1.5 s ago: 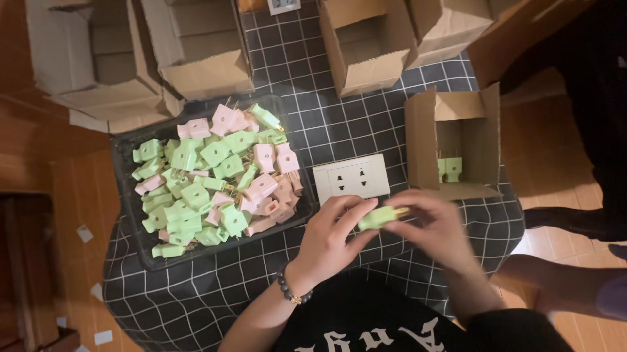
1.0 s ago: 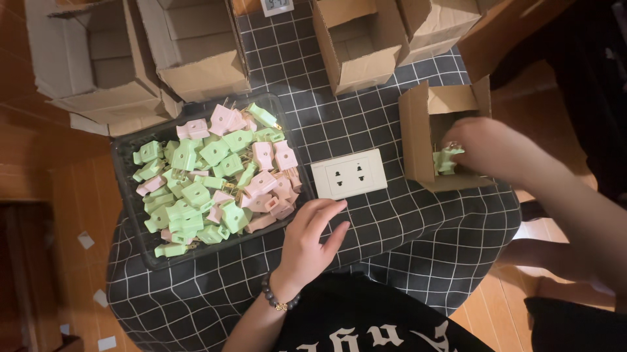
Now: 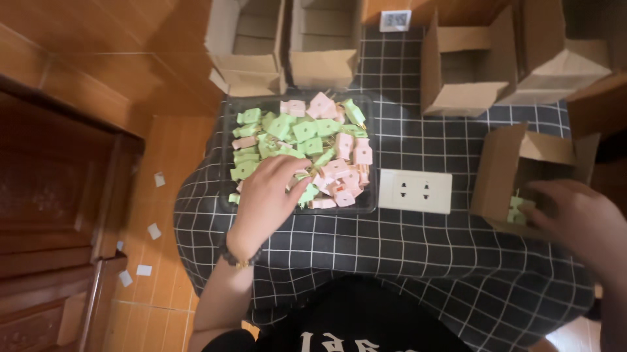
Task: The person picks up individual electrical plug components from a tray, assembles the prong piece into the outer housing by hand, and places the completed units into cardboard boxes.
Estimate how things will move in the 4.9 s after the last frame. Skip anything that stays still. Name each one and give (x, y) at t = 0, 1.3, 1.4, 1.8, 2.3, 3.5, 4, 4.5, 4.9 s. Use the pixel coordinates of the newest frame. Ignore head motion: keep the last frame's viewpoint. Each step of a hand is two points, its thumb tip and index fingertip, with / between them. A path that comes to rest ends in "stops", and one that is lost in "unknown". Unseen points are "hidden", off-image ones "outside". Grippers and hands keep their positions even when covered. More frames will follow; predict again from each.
light green electrical plug: hidden (333, 120) (372, 128) (445, 155) (423, 147) (428, 131) (413, 134) (420, 130) (421, 129)
left hand: (310, 182)/(309, 163) (338, 132)/(336, 105) (371, 148)/(368, 115) (419, 165)/(428, 139) (407, 172)/(399, 125) (408, 154)/(399, 113) (387, 127)/(396, 99) (395, 141)/(396, 108) (396, 131)/(401, 99)
right hand: (527, 207)/(530, 187) (482, 154)/(487, 124) (453, 171)/(467, 120) (454, 182)/(484, 144) (431, 177)/(448, 126) (437, 155)/(443, 116) (423, 162)/(441, 135) (429, 156)/(451, 114) (427, 157)/(451, 117)

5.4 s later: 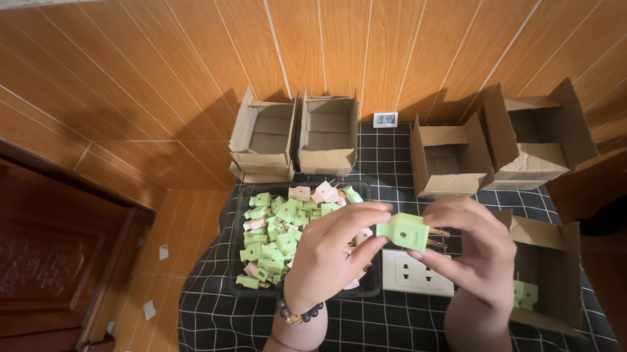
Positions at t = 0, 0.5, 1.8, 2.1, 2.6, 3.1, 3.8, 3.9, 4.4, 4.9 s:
light green electrical plug: (405, 232) (403, 237) (425, 235) (422, 232) (432, 236) (414, 232) (419, 231) (418, 222) (407, 225) (417, 229)
left hand: (385, 236)/(384, 220) (396, 224)/(400, 206) (392, 251)/(388, 224) (385, 232)/(389, 215) (392, 247)/(396, 219) (378, 225)/(388, 210) (389, 226)/(400, 205) (402, 251)/(402, 223) (407, 250)/(405, 229) (391, 245)/(391, 214)
right hand: (411, 252)/(427, 222) (405, 249)/(408, 217) (438, 248)/(444, 213) (429, 246)/(445, 221) (442, 253)/(451, 220) (421, 250)/(434, 229) (423, 249)/(419, 221) (420, 243)/(418, 214) (406, 239)/(419, 208) (424, 246)/(445, 212)

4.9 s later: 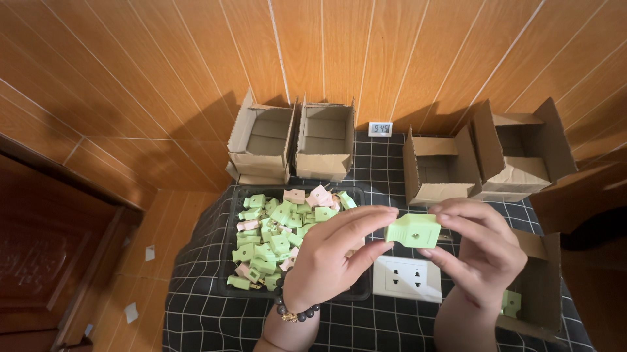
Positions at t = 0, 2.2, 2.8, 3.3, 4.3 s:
light green electrical plug: (414, 231) (420, 246) (416, 260) (423, 257) (402, 246)
left hand: (390, 244)/(391, 214) (402, 260)/(396, 231) (400, 252)/(403, 226) (405, 282)/(397, 241) (394, 263)/(387, 231)
right hand: (420, 248)/(442, 216) outside (408, 283)/(427, 247) (432, 283)/(424, 237) (404, 264)/(402, 221)

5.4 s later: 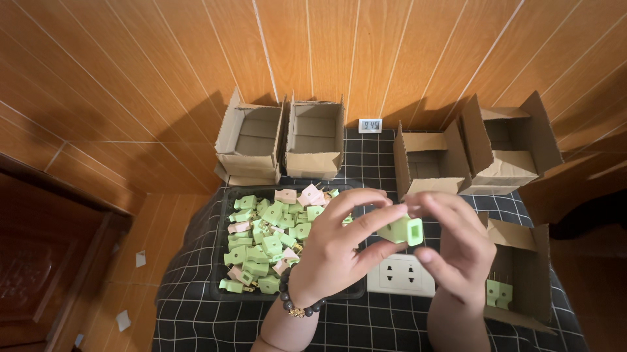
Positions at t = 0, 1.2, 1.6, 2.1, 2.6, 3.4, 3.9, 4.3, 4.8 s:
light green electrical plug: (402, 230) (406, 223) (407, 231) (415, 232) (407, 231) (396, 233) (387, 262) (395, 258) (380, 266)
left hand: (401, 242)/(400, 208) (388, 235)/(384, 208) (396, 254)/(381, 209) (400, 244)/(396, 203) (396, 238)/(395, 208) (395, 256)/(380, 212) (405, 290)/(391, 241) (408, 287)/(399, 239) (381, 279)/(381, 255)
right hand: (419, 248)/(423, 200) (418, 232)/(424, 205) (420, 243)/(419, 213) (427, 252)/(436, 220) (416, 252)/(427, 223) (417, 244)/(412, 218) (402, 266)/(395, 243) (406, 287)/(408, 274) (401, 293)/(415, 264)

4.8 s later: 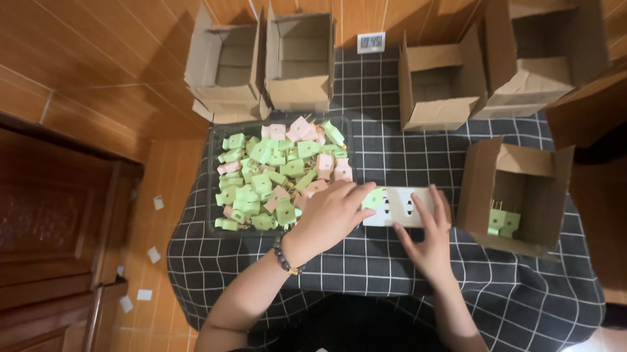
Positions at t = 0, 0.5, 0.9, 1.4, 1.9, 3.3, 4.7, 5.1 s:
light green electrical plug: (372, 199) hidden hidden hidden (401, 207) (409, 201) (398, 243) (514, 199)
left hand: (372, 212)/(374, 187) (390, 216)/(381, 202) (384, 202)/(385, 199) (393, 215)/(387, 200) (392, 211)/(406, 201) (409, 207)/(409, 198) (403, 253)/(401, 231) (373, 246)/(374, 238)
right hand: (396, 224)/(412, 196) (392, 221)/(412, 186) (392, 223)/(411, 187) (390, 223)/(411, 188) (389, 223)/(411, 187) (409, 202)/(431, 176) (400, 253)/(409, 235) (522, 211)/(532, 186)

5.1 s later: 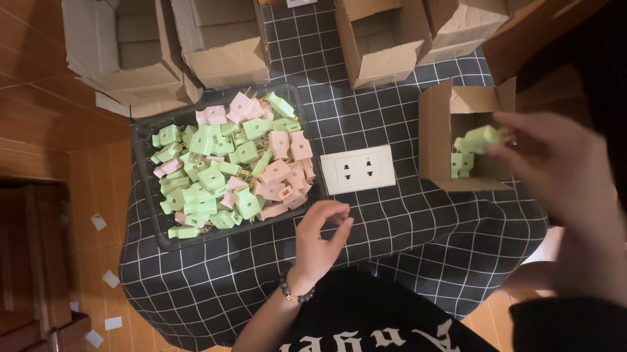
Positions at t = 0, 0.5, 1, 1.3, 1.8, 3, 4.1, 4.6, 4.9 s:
light green electrical plug: (478, 140) (475, 156) (473, 162) (469, 168) (469, 168) hidden hidden hidden hidden
left hand: (350, 218)/(350, 210) (354, 222)/(356, 219) (354, 223)/(357, 219) (334, 227)/(335, 222) (200, 170)/(191, 157) (364, 159)/(355, 106) (360, 170)/(333, 115) (355, 156)/(337, 111) (353, 159)/(330, 114)
right hand: (487, 151)/(493, 124) (500, 153)/(490, 149) (484, 149)/(484, 154) (479, 147)/(479, 149) (459, 158)/(474, 122) (398, 158)/(396, 119) (395, 160)/(396, 109) (396, 141)/(398, 99) (390, 145)/(394, 101)

